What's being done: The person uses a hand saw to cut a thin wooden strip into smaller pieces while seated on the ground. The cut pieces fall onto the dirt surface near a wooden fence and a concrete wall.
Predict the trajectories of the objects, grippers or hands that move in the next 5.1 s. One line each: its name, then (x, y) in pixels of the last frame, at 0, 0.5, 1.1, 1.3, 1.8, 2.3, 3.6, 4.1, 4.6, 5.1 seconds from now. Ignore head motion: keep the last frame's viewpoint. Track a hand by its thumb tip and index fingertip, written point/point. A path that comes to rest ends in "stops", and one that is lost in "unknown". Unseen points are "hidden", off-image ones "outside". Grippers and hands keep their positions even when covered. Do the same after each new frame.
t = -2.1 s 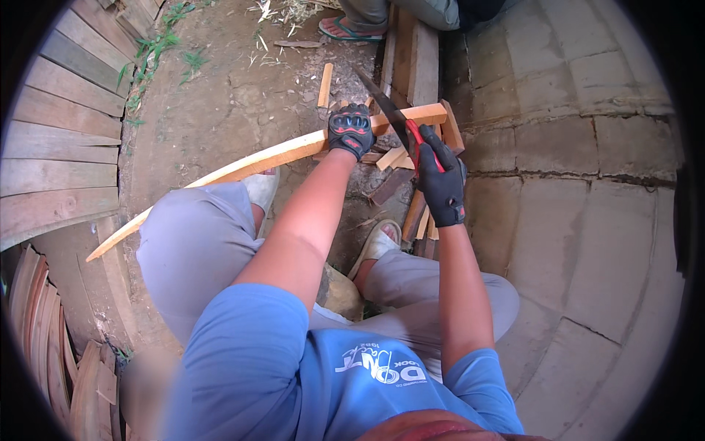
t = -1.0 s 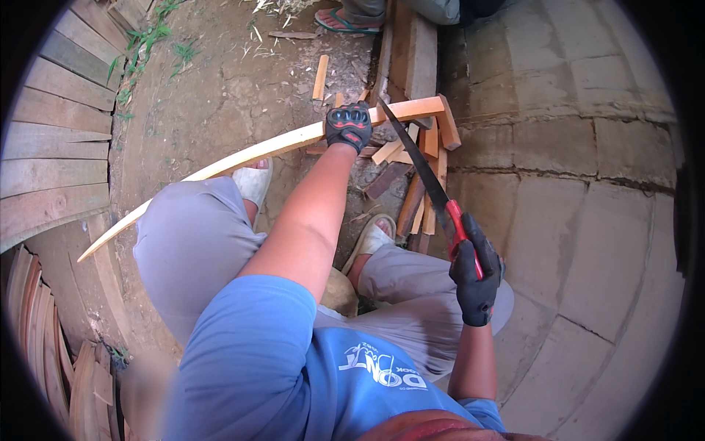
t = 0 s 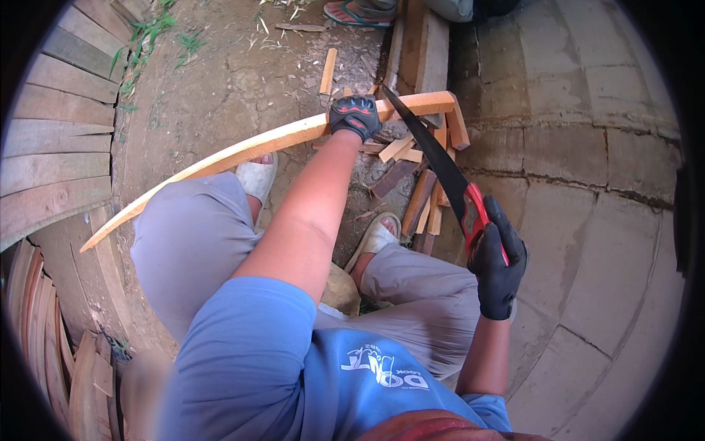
hand saw with red handle: (452, 179) (449, 177) (439, 149) (430, 140) (412, 114) (403, 101) (401, 94) (400, 94) (403, 98) (402, 107)
right hand: (491, 228)/(492, 201) (488, 227)/(489, 199) (484, 186)/(482, 163) (468, 173)/(465, 154) (448, 131)/(444, 118) (430, 109)/(431, 98) (427, 90)/(427, 87) (429, 96)/(428, 89) (439, 104)/(428, 87) (431, 120)/(428, 108)

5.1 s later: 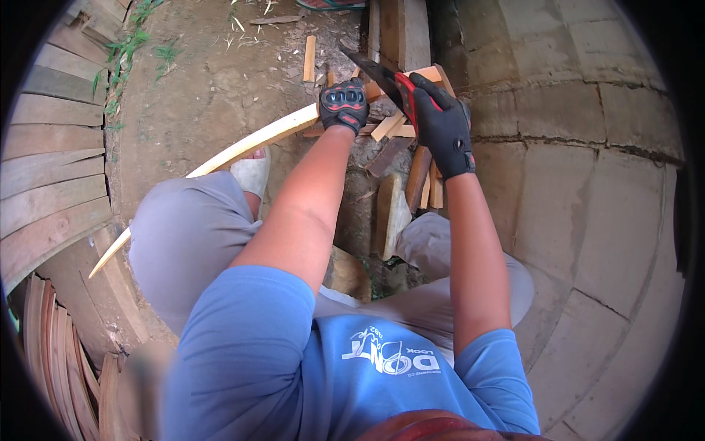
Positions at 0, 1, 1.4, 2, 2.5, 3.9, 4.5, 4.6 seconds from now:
hand saw with red handle: (387, 83) (387, 78) (381, 68) (403, 102) (447, 155) (392, 76) (397, 88) (399, 97)
right hand: (419, 92)/(414, 81) (416, 94)/(414, 79) (406, 63)/(404, 54) (425, 135)/(424, 112) (489, 201)/(487, 177) (430, 74)/(428, 66) (420, 113)/(416, 97) (416, 131)/(417, 113)

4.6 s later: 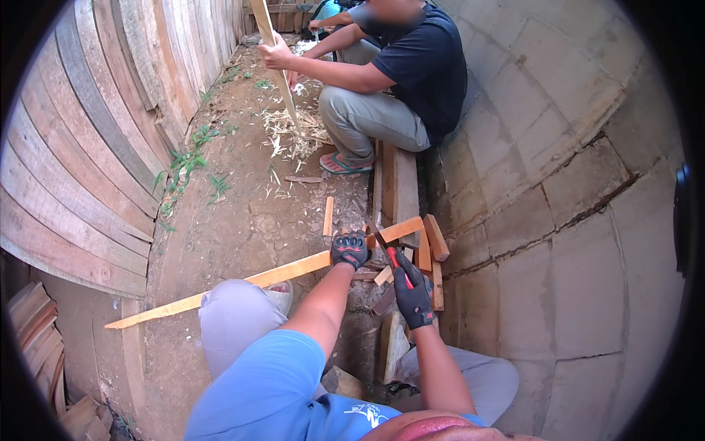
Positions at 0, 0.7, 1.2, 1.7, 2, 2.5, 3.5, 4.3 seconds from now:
hand saw with red handle: (386, 247) (410, 287) (398, 261) (378, 233) (368, 217) (368, 216) (412, 269) (406, 272)
right hand: (399, 270)/(400, 257) (429, 315)/(430, 298) (419, 282)/(419, 268) (391, 248)/(393, 239) (377, 227)/(379, 219) (373, 225)/(374, 214) (442, 292)/(440, 278) (431, 298)/(428, 280)

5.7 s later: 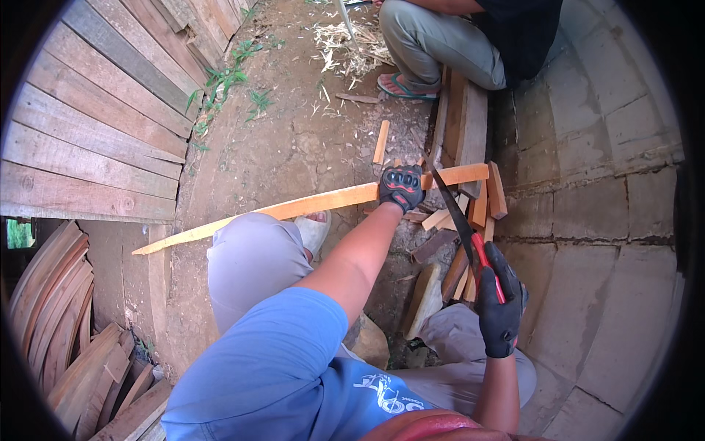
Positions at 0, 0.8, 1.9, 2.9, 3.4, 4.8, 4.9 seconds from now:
hand saw with red handle: (465, 230) (459, 230) (458, 214) (432, 169) (426, 154) stops
right hand: (487, 272)/(490, 249) (468, 288)/(483, 244) (478, 255)/(485, 234) (448, 192)/(451, 175) (438, 166)/(441, 156) (439, 186)/(447, 167) (439, 186)/(448, 165)

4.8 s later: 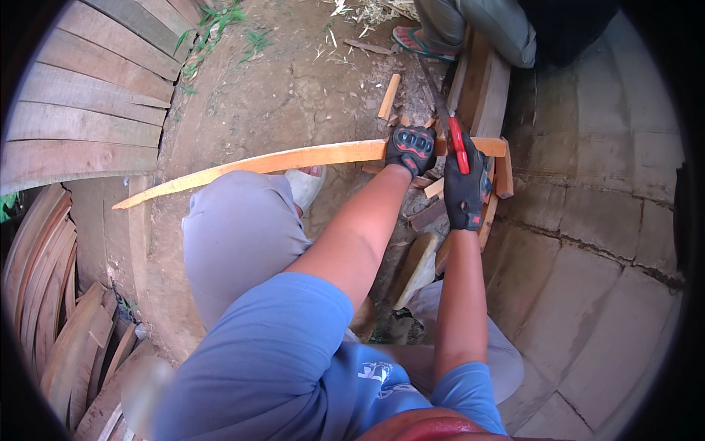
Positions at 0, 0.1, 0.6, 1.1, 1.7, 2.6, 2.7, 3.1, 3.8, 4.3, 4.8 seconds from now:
hand saw with red handle: (445, 118) (448, 117) (448, 118) (449, 117) (449, 115) (449, 120) (451, 121) (459, 150) (489, 229) (492, 198) (456, 136)
right hand: (454, 156)/(466, 136) (455, 156)/(468, 135) (456, 165)/(465, 139) (457, 170)/(465, 141) (458, 159)/(474, 139) (454, 163)/(467, 139) (455, 164)/(467, 140) (466, 194)/(477, 169) (504, 293)/(520, 259) (518, 239)/(523, 211) (468, 161)/(477, 145)

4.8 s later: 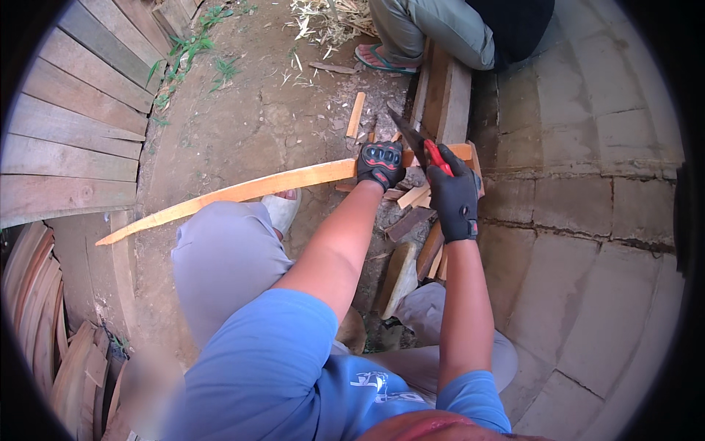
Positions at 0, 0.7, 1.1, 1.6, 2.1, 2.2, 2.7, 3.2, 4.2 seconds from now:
hand saw with red handle: (420, 147) (417, 139) (419, 142) (425, 152) (424, 158) (425, 160) (419, 154) (450, 202) (457, 238)
right hand: (433, 169)/(441, 153) (437, 149)/(434, 144) (438, 147)/(434, 135) (444, 172)/(449, 150) (438, 201)/(447, 176) (437, 201)/(445, 177) (434, 193)/(442, 168) (468, 249)/(477, 219) (468, 292)/(478, 263)

